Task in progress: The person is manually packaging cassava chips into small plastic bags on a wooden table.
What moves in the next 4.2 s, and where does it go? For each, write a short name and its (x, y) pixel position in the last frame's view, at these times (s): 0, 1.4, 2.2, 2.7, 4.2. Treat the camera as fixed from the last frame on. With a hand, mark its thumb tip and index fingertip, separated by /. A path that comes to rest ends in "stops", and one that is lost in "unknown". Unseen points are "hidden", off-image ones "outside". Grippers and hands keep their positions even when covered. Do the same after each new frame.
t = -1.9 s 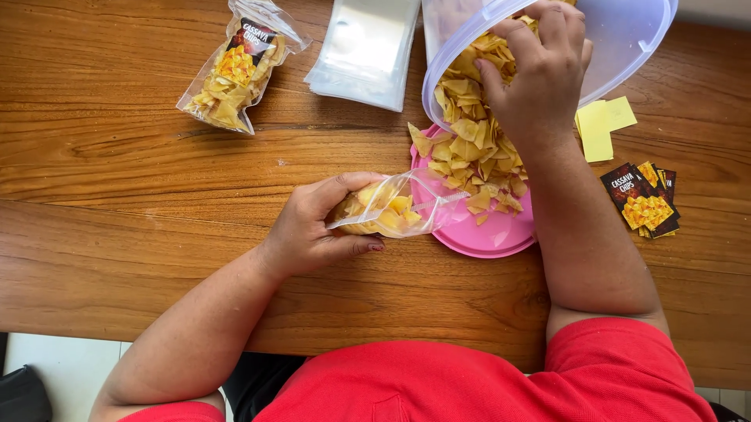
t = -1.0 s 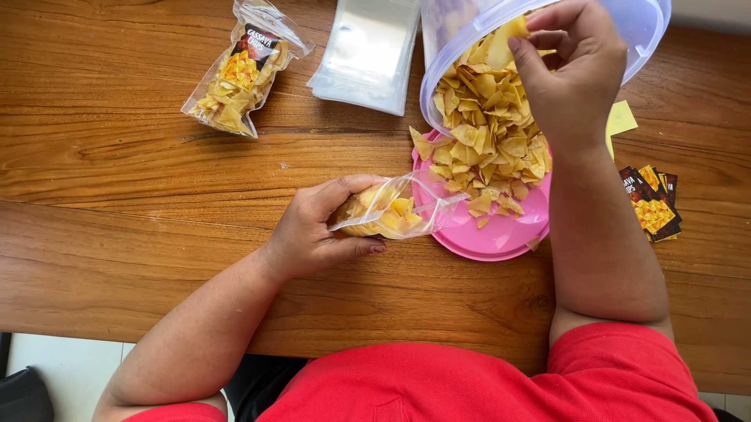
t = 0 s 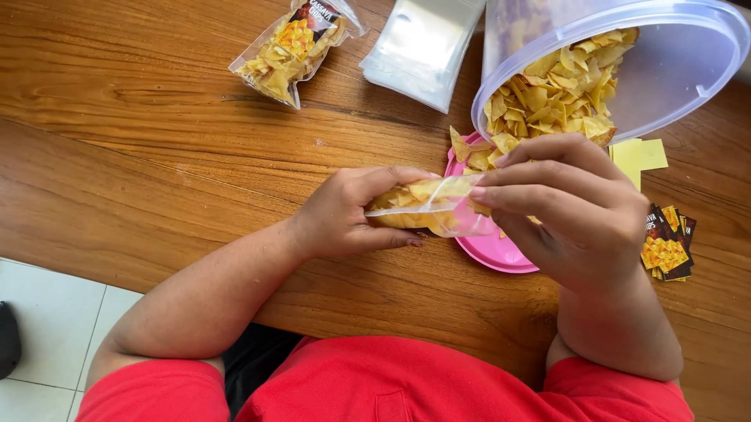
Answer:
clear plastic bag partly filled with chips: (425, 205) (421, 214) (404, 153) (401, 166) (407, 189)
left hand: (417, 245)/(430, 179) (420, 249)/(433, 186) (401, 190)/(395, 137) (403, 201)/(397, 145) (401, 228)/(399, 171)
right hand: (477, 195)/(478, 196) (466, 196)/(439, 205) (567, 223)/(600, 213) (547, 273)/(564, 257) (479, 159)/(482, 167)

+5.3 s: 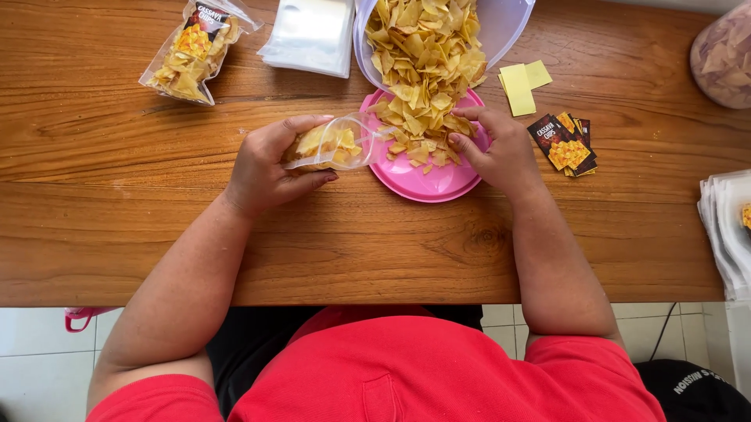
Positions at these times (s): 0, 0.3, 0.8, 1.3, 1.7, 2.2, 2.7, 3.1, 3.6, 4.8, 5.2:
clear plastic bag partly filled with chips: (330, 145) (340, 147) (333, 144) (318, 129) (322, 125) (329, 93) (326, 91) (334, 96) (336, 97) (343, 104) (343, 104)
left hand: (336, 174)/(327, 121) (342, 179)/(331, 123) (338, 174)/(322, 118) (333, 160)/(307, 107) (335, 155)/(305, 106) (346, 113)/(312, 80) (339, 119)/(313, 77) (341, 125)/(318, 79) (341, 126)/(320, 80) (348, 130)/(327, 82) (349, 130)/(329, 82)
right hand: (451, 134)/(456, 114) (479, 106)/(488, 88) (483, 76)/(478, 74) (484, 76)/(484, 79) (471, 78)/(477, 64) (476, 81)/(481, 84) (440, 108)/(449, 95) (472, 80)/(487, 43) (468, 63)/(467, 55) (430, 126)/(395, 107) (432, 136)/(401, 96)

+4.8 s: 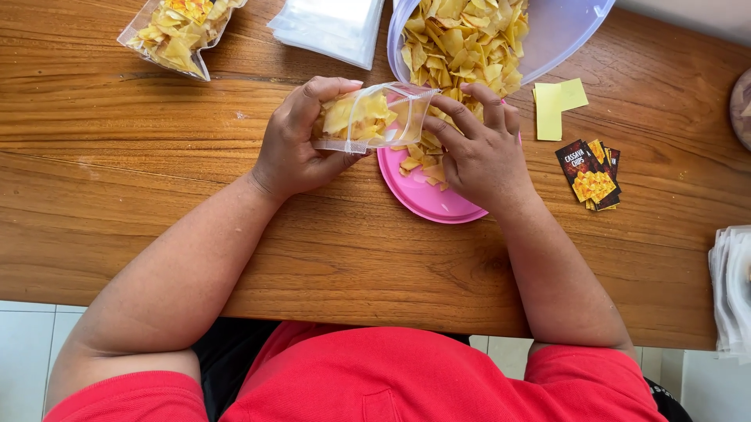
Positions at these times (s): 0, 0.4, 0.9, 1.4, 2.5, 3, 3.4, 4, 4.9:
clear plastic bag partly filled with chips: (368, 117) (368, 118) (372, 125) (376, 129) (376, 131) (392, 147) (411, 166) (406, 179) (418, 201)
round yellow cassava chip: hidden hidden hidden hidden (489, 133) (490, 141) (447, 170) hidden hidden
left hand: (369, 148)/(354, 89) (372, 148)/(356, 89) (377, 155)/(360, 95) (380, 156)/(366, 99) (374, 150)/(365, 98) (383, 167)/(380, 111) (402, 182)/(398, 130) (405, 192)/(403, 146) (409, 208)/(417, 166)
right hand: (456, 146)/(421, 119) (457, 158)/(431, 110) (456, 121)/(450, 115) (478, 112)/(489, 101) (494, 141)/(497, 137) (502, 156)/(509, 141) (470, 154)/(469, 174) (448, 168)/(439, 182) (429, 167)/(458, 161)

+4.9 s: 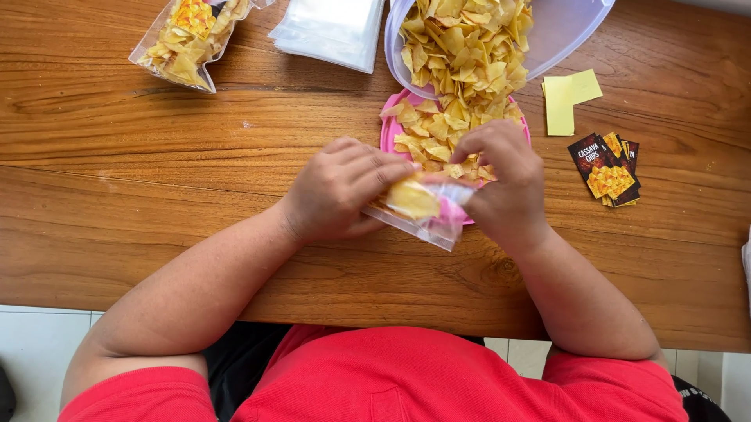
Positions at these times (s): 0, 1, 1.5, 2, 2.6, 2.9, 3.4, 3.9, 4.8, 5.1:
clear plastic bag partly filled with chips: (417, 204) (400, 171) (404, 170) (396, 158) (394, 191) (398, 189) (394, 177) (400, 192) (382, 142) (386, 144)
yellow cassava chip: hidden hidden (490, 50) (500, 92) (412, 195) hidden hidden hidden hidden hidden
left hand: (407, 212)/(415, 169) (381, 185)/(388, 134) (384, 190)/(386, 137) (382, 182)/(378, 128) (394, 203)/(400, 164) (399, 205)/(401, 165) (393, 190)/(391, 151) (397, 206)/(400, 169) (379, 167)/(366, 116) (384, 168)/(371, 117)
right hand: (428, 169)/(457, 162) (426, 0)/outside (498, 49)/(505, 33) (506, 97)/(525, 92) (444, 179)/(430, 208) (441, 174)/(432, 198) (425, 224)/(419, 168) (404, 248)/(409, 170) (499, 128)/(513, 110) (499, 158)/(515, 115)

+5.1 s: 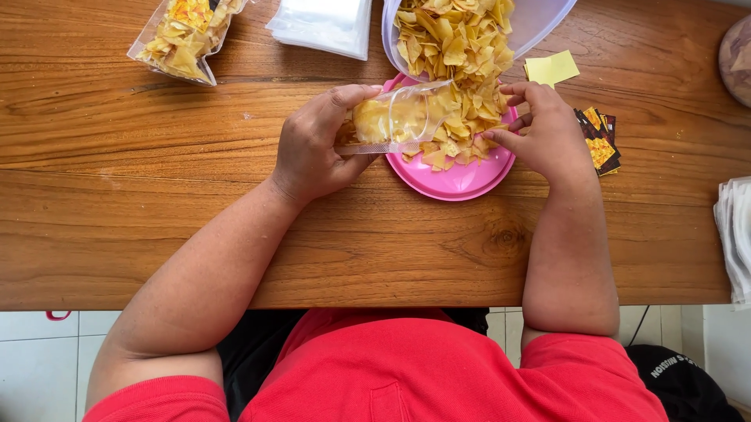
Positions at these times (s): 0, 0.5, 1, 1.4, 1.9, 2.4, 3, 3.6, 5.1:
right hand: (492, 135)/(504, 93) (500, 130)/(503, 110) (481, 125)/(488, 112) (487, 126)/(485, 112) (477, 132)/(482, 116) (488, 119)/(490, 114) (494, 134)/(477, 116) (513, 89)/(516, 68) (509, 89)/(507, 75)

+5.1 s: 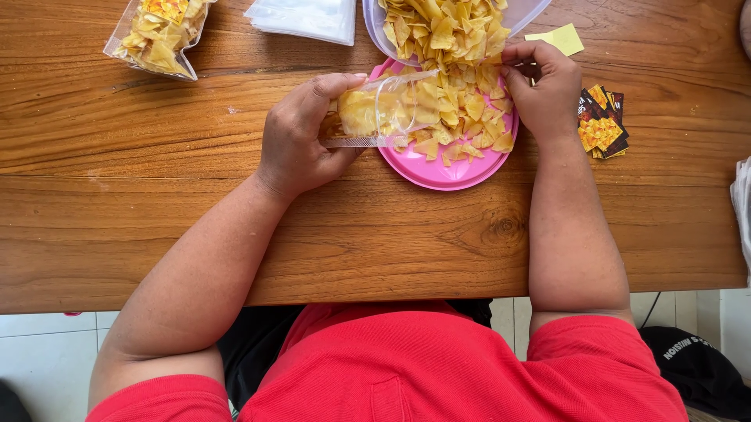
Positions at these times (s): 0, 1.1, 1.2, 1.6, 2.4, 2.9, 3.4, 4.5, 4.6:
clear plastic bag partly filled with chips: (377, 111) (376, 112) (377, 113) (376, 114) (376, 111) (375, 112) (376, 114) (419, 171) (416, 175)
pale yellow cassava chip: hidden hidden hidden hidden hidden hidden (480, 114) (450, 164) (444, 168)
left hand: (363, 129)/(360, 83) (360, 129)/(360, 84) (365, 131)/(362, 85) (357, 132)/(364, 85) (368, 129)/(362, 82) (362, 129)/(361, 84) (354, 134)/(362, 85) (411, 172)/(415, 142) (412, 175)/(415, 144)
right hand: (506, 69)/(504, 54) (482, 96)/(486, 86) (487, 92)/(492, 85) (516, 159)/(520, 129) (492, 125)/(491, 105) (472, 133)/(480, 115) (478, 126)/(493, 120) (453, 167)/(469, 183) (453, 188)/(466, 193)

